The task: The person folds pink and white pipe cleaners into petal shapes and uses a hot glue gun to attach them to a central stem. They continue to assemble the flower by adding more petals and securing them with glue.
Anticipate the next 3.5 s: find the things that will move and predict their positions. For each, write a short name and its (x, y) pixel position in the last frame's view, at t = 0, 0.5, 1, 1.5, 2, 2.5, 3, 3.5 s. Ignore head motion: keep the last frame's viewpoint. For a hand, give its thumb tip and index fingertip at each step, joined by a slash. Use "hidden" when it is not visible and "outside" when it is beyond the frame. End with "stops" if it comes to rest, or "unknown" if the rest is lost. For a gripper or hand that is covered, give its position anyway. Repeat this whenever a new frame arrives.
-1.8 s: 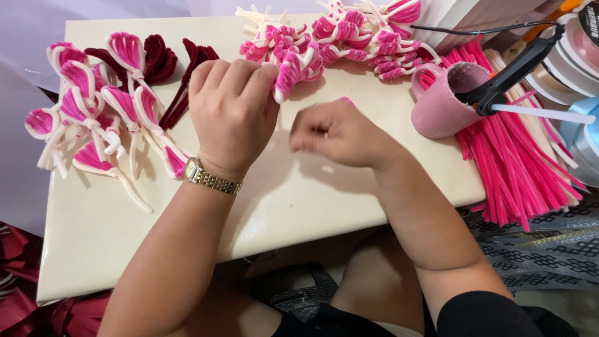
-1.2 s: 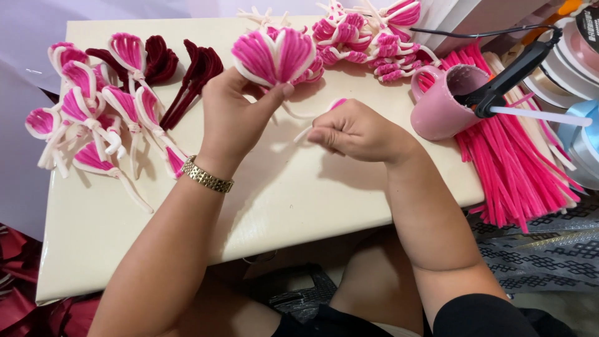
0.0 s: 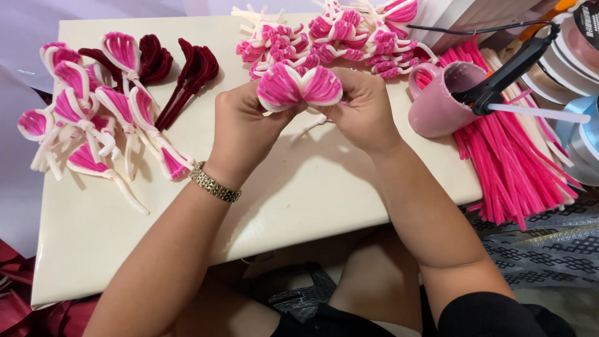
pink and white pipe cleaner petal bunch: (299, 87) (301, 92) (293, 70) (265, 49) (269, 50) (303, 86) outside hidden
left hand: (300, 101)/(294, 94) (299, 104)/(294, 104) (305, 101)/(299, 100) (284, 81)/(278, 76) (275, 75)/(263, 82) (288, 84)/(280, 93) (259, 70)/(262, 58) (234, 59)/(245, 52)
right hand: (296, 95)/(301, 85) (296, 102)/(299, 89) (308, 90)/(306, 83) (342, 81)/(331, 91) (321, 91)/(331, 91) (322, 93)/(326, 59) outside (346, 150)/(352, 121)

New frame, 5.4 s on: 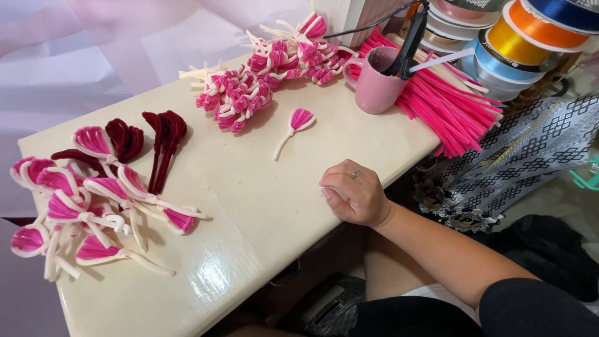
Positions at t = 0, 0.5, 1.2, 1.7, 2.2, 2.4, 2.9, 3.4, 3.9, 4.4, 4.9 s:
single pink and white pipe cleaner petal: (300, 121) (300, 121) (300, 121) (304, 120) (299, 113) (309, 120) (311, 124) (314, 127) (317, 134) (312, 132) (307, 128)
right hand: (325, 189)/(321, 187) (334, 181)/(327, 185) (341, 175)/(339, 182) (318, 126)/(301, 114) (313, 101)/(307, 93) (302, 102)/(310, 114) (307, 105)/(323, 112) (304, 118)/(305, 126) (303, 114)/(313, 122) (298, 113)/(308, 121) (300, 106)/(303, 114)

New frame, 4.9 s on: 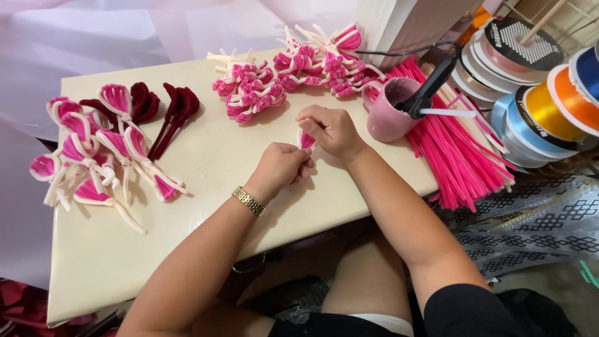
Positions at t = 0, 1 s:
single pink and white pipe cleaner petal: (306, 139) (307, 124)
left hand: (307, 152)/(311, 167) (298, 124)/(307, 132)
right hand: (299, 118)/(301, 125) (309, 113)/(305, 109)

